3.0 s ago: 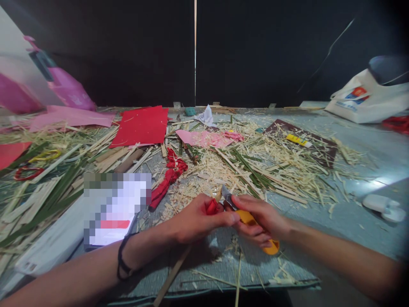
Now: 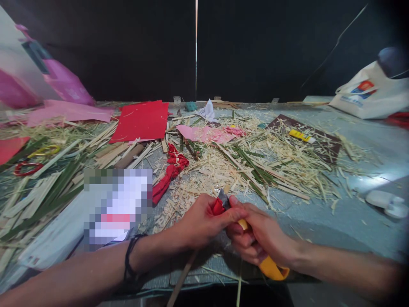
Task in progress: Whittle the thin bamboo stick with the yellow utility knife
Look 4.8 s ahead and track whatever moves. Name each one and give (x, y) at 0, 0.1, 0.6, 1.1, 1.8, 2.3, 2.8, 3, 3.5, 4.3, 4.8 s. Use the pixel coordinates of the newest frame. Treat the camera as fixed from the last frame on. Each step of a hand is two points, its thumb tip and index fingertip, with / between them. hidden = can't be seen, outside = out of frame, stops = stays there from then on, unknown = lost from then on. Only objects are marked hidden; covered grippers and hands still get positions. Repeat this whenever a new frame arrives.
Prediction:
yellow utility knife: (251, 237) (249, 236) (255, 235) (257, 235) (257, 232) (257, 214) (254, 225) (254, 220) (255, 221) (251, 216) (248, 215)
thin bamboo stick: (197, 247) (196, 247) (194, 246) (192, 244) (200, 244) (196, 242) (195, 248) (200, 246) (198, 247) (200, 235) (197, 235)
left hand: (247, 212)/(217, 225) (247, 211)/(217, 224) (247, 226)/(222, 231) (248, 223)/(223, 229) (246, 203)/(222, 223) (238, 210)/(213, 223) (245, 220)/(222, 232) (240, 206)/(215, 227) (244, 217)/(223, 230) (240, 207)/(233, 230) (240, 207)/(218, 221)
right hand: (229, 197)/(240, 230) (228, 194)/(240, 229) (227, 202)/(247, 226) (228, 202)/(248, 227) (230, 190)/(242, 217) (235, 189)/(253, 217) (231, 201)/(251, 228) (232, 191)/(246, 218) (230, 197)/(250, 225) (230, 190)/(245, 222) (228, 192)/(246, 220)

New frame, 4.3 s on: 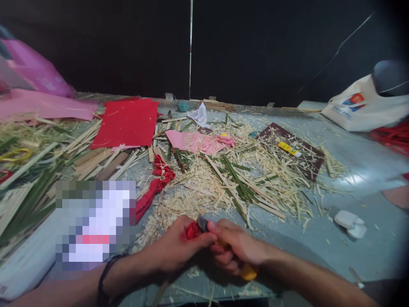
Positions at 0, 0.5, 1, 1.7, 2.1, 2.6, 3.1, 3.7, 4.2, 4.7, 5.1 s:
yellow utility knife: (226, 247) (224, 247) (223, 246) (227, 229) (227, 230) (226, 234) (226, 242) (232, 243) (229, 240) (234, 222) (228, 219)
thin bamboo stick: (177, 264) (173, 266) (175, 262) (177, 254) (178, 252) (179, 252) (180, 255) hidden hidden (170, 243) (175, 257)
left hand: (217, 237)/(210, 255) (217, 238)/(196, 249) (218, 230)/(198, 249) (214, 225)/(194, 241) (215, 226)/(194, 241) (214, 228)/(196, 244) (219, 234)/(213, 257) (220, 235)/(191, 244) (214, 222)/(190, 235) (214, 221)/(188, 233) (220, 248)/(194, 250)
right hand: (209, 220)/(221, 249) (207, 223)/(222, 248) (204, 216)/(213, 246) (217, 198)/(220, 228) (214, 200)/(218, 229) (212, 205)/(219, 240) (206, 215)/(223, 254) (207, 217)/(226, 250) (214, 202)/(222, 232) (219, 202)/(225, 225) (209, 211)/(212, 224)

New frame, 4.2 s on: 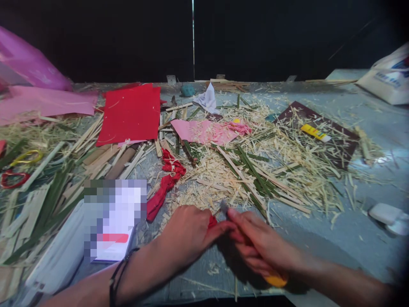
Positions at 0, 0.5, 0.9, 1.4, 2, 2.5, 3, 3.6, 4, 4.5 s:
yellow utility knife: (252, 245) (256, 226) (249, 221) (249, 221) (246, 251) (249, 242) (247, 254) (248, 246) (248, 258) (265, 211)
thin bamboo stick: hidden (187, 249) (193, 261) (196, 253) (189, 262) (192, 265) (191, 268) (193, 265) (191, 269) (192, 262)
left hand: (233, 224)/(205, 233) (234, 225)/(204, 235) (241, 252)/(212, 253) (226, 229)/(212, 246) (242, 269)/(215, 267) (235, 229)/(211, 258) (246, 267)/(216, 266) (234, 232)/(208, 257) (246, 273)/(216, 275) (241, 251)/(207, 265)
right hand: (232, 203)/(242, 234) (238, 203)/(245, 226) (227, 214)/(230, 226) (231, 208)/(234, 230) (228, 231)/(252, 271) (231, 213)/(241, 238) (229, 234)/(251, 265) (229, 215)/(240, 244) (229, 241)/(254, 271) (253, 183)/(250, 203)

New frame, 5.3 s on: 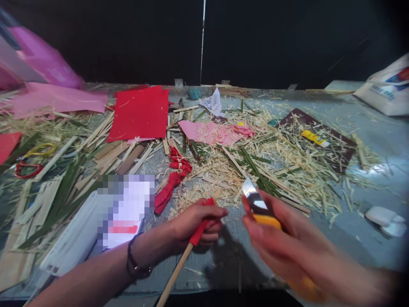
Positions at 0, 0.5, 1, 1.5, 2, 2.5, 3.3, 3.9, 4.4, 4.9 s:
yellow utility knife: (275, 235) (279, 248) (284, 267) (259, 239) (310, 169) (257, 217) (242, 230) (248, 234) (244, 229) (246, 229)
thin bamboo stick: (190, 246) (191, 249) (197, 248) (200, 237) (196, 235) (192, 244) (194, 248) (196, 247) (201, 241) (200, 243)
left hand: (227, 212)/(205, 226) (229, 215)/(206, 229) (230, 214)/(212, 233) (211, 217)/(207, 224) (206, 216)/(204, 222) (230, 213)/(206, 228) (234, 212)/(209, 234) (237, 220)/(214, 233) (235, 213)/(214, 231) (233, 214)/(213, 231)

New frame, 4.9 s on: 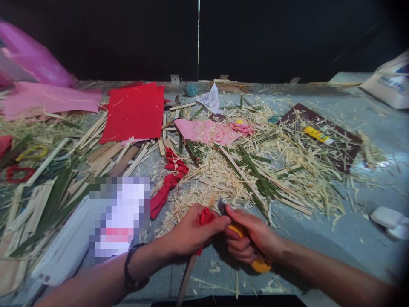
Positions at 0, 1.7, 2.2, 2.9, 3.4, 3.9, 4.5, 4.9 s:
yellow utility knife: (243, 236) (232, 221) (233, 223) (233, 223) (249, 207) (245, 194) (252, 209) (248, 236)
thin bamboo stick: (195, 251) (196, 257) (195, 259) (196, 254) (196, 249) (200, 240) (200, 236) (200, 230)
left hand: (230, 220)/(209, 237) (237, 235)/(225, 231) (237, 233)/(225, 234) (237, 231)/(225, 232) (233, 222)/(230, 237) (232, 221)/(232, 242) (228, 213)/(226, 238) (204, 219)/(208, 222)

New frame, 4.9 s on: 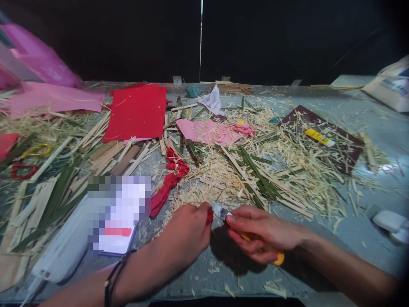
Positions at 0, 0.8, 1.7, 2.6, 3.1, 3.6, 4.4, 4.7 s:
yellow utility knife: (247, 235) (327, 164) (244, 241) (261, 193) (271, 186) (255, 241) (276, 194) (270, 189)
thin bamboo stick: (200, 229) (203, 238) (189, 261) (208, 238) (214, 214) (215, 203) (220, 224) (217, 217)
left hand: (204, 219)/(208, 222) (214, 223)/(214, 232) (228, 253)/(209, 301) (234, 238)/(232, 274) (229, 221)/(225, 246) (196, 215)/(201, 207) (238, 242)/(230, 270) (224, 221)/(213, 238)
right hand: (227, 218)/(237, 241) (307, 134)/(308, 157) (230, 240)/(249, 263) (239, 188)/(243, 195) (252, 169)/(253, 183) (225, 221)/(232, 245) (249, 175)/(252, 185) (244, 173)/(252, 186)

